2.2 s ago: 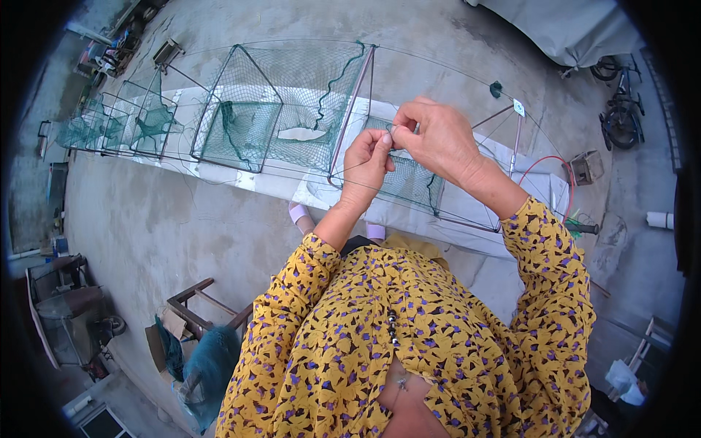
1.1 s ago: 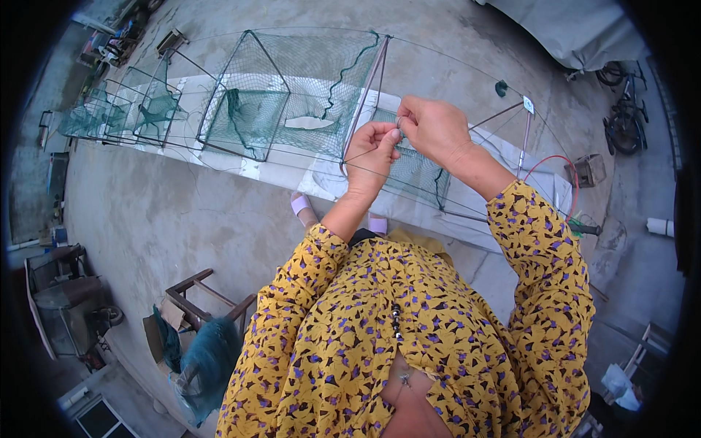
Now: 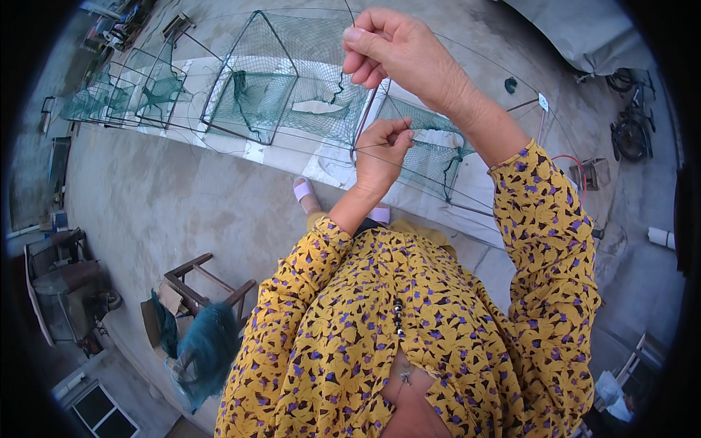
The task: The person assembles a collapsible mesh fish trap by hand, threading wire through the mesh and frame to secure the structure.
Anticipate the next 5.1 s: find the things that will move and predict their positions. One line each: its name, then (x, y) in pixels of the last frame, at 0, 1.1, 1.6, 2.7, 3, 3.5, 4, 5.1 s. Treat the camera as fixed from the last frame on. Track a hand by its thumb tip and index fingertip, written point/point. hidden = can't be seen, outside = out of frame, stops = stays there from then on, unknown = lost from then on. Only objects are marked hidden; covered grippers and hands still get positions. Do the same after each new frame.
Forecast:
thin dark green twine: (355, 33) (384, 21) (424, 82) (453, 27) (452, 18) (454, 45) (459, 60) (424, 69)
left hand: (410, 134)/(409, 127) (400, 200)/(402, 173) (409, 64)/(414, 61) (457, 13)/(450, 14) (444, 21)/(443, 11) (438, 52)/(432, 46) (425, 47)/(422, 42) (425, 45)/(426, 44)
right hand: (344, 40)/(350, 55) (384, 25)/(372, 32) (440, 109)/(439, 120) (452, 40)/(457, 31) (451, 34)/(445, 35) (489, 22)/(481, 30) (513, 64)/(504, 71) (422, 86)/(426, 79)

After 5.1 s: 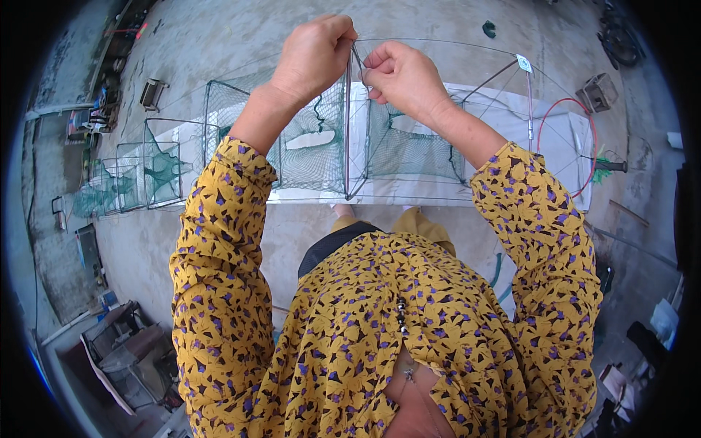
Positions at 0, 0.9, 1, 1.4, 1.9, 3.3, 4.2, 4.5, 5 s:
thin dark green twine: (360, 61) (350, 14) (347, 14) (342, 6) (380, 27) (358, 52) (346, 13) (347, 14) (357, 54)
left hand: (348, 39)/(348, 37) (352, 34)/(354, 37) (351, 34)/(354, 37) (360, 30)/(356, 36) (349, 37)/(344, 38) (343, 38)/(342, 35) (348, 34)/(346, 34) (336, 41)/(338, 26) (271, 108)/(274, 86)
right hand: (367, 78)/(370, 69) outside outside outside outside (367, 64)/(370, 66) outside outside outside

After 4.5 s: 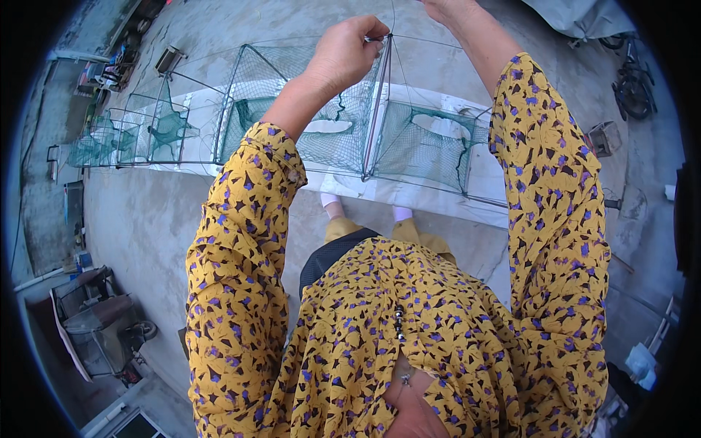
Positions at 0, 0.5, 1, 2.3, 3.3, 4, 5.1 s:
thin dark green twine: (393, 20) (396, 60) (384, 149) (391, 62) (382, 137) (386, 130) (396, 145)
green mesh funnel: (248, 115) (248, 115) (248, 115) (350, 89) (369, 106) (374, 112) (363, 109)
left hand: (379, 42)/(384, 28) (307, 92)/(314, 71) (306, 167)/(318, 156) (363, 102)/(351, 82) (371, 104)/(359, 97) (351, 98)/(365, 102) (329, 90)/(326, 85)
right hand: outside outside (459, 47)/outside (401, 34)/(384, 20) (380, 99)/(370, 89) (398, 90)/(391, 87) (399, 90)/(394, 92)

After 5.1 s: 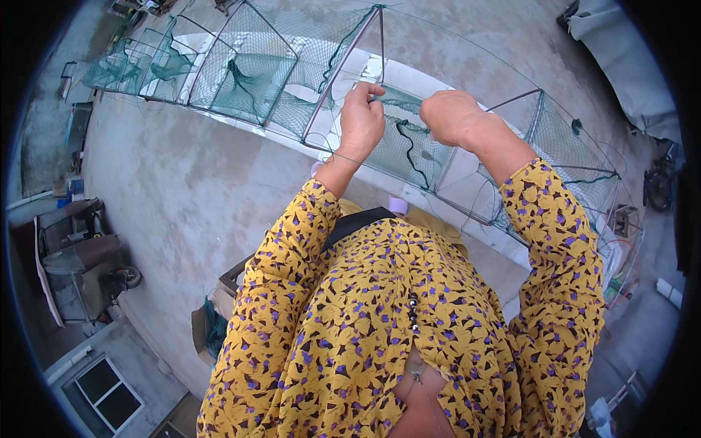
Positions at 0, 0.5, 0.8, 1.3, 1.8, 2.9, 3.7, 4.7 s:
thin dark green twine: (427, 181) (433, 179) (437, 182) (453, 188) (455, 200) (450, 194) (444, 201) (453, 197)
green mesh funnel: (403, 129) (404, 128) (408, 132) (400, 140) (396, 141) (419, 152) (397, 141) (399, 140)
left hand: (376, 102)/(375, 95) (374, 86)/(370, 82) (379, 98)/(379, 97) (371, 109)/(369, 107) (364, 107)/(363, 106) (412, 139)/(408, 138) (364, 103)/(361, 101) (370, 105)/(367, 102)
right hand: (447, 130)/(441, 128) (440, 136)/(444, 128) (452, 136)/(456, 127) (456, 159)/(445, 144) (446, 148)/(444, 143) (466, 154)/(462, 150) (443, 152)/(446, 146) (447, 146)/(447, 140)

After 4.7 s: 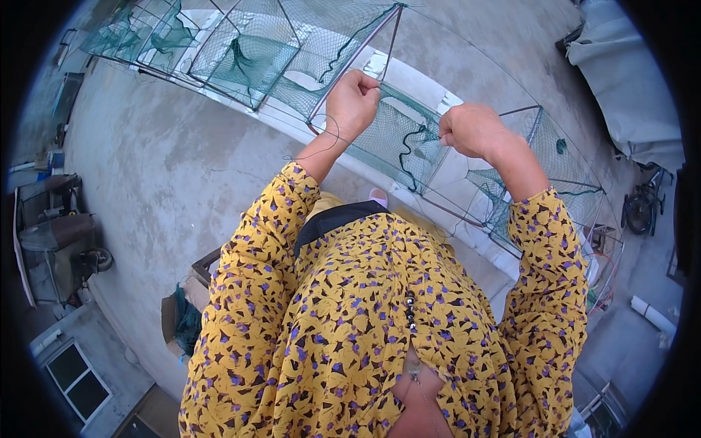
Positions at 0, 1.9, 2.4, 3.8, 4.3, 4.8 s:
thin dark green twine: (449, 192) (444, 182) (436, 128) hidden (448, 119) (438, 118)
green mesh funnel: (401, 129) (409, 134) (424, 143) (418, 135) stops
left hand: (375, 90)/(373, 88) (395, 107)/(386, 90) (433, 127)/(430, 121) (416, 114)/(416, 116) stops
right hand: (449, 140)/(448, 135) (449, 133)/(446, 131) (449, 123)/(449, 121) unknown

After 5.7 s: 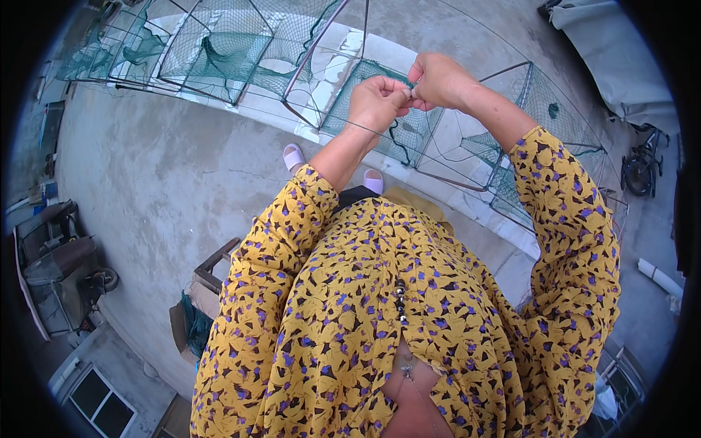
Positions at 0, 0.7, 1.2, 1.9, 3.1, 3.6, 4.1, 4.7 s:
thin dark green twine: (414, 96) (398, 64) (425, 63) (410, 71) (442, 74) (429, 121) (426, 116) (423, 55)
green mesh funnel: (403, 116) (404, 116) (408, 116) (412, 115) (387, 102) stops
left hand: (407, 91)/(407, 90) (367, 58)/(375, 58) (412, 99)/(413, 89) (415, 84)/(414, 87) (414, 113)/(417, 112) (411, 112)/(416, 110) (412, 111)/(415, 110) (433, 108)/(420, 107)
right hand: (414, 93)/(413, 82) (421, 81)/(405, 71) (433, 70)/(439, 70) (423, 75)/(427, 70) (442, 64)/(457, 66) (441, 139)/(446, 131) (436, 125)/(438, 122) (437, 31)/(433, 34)

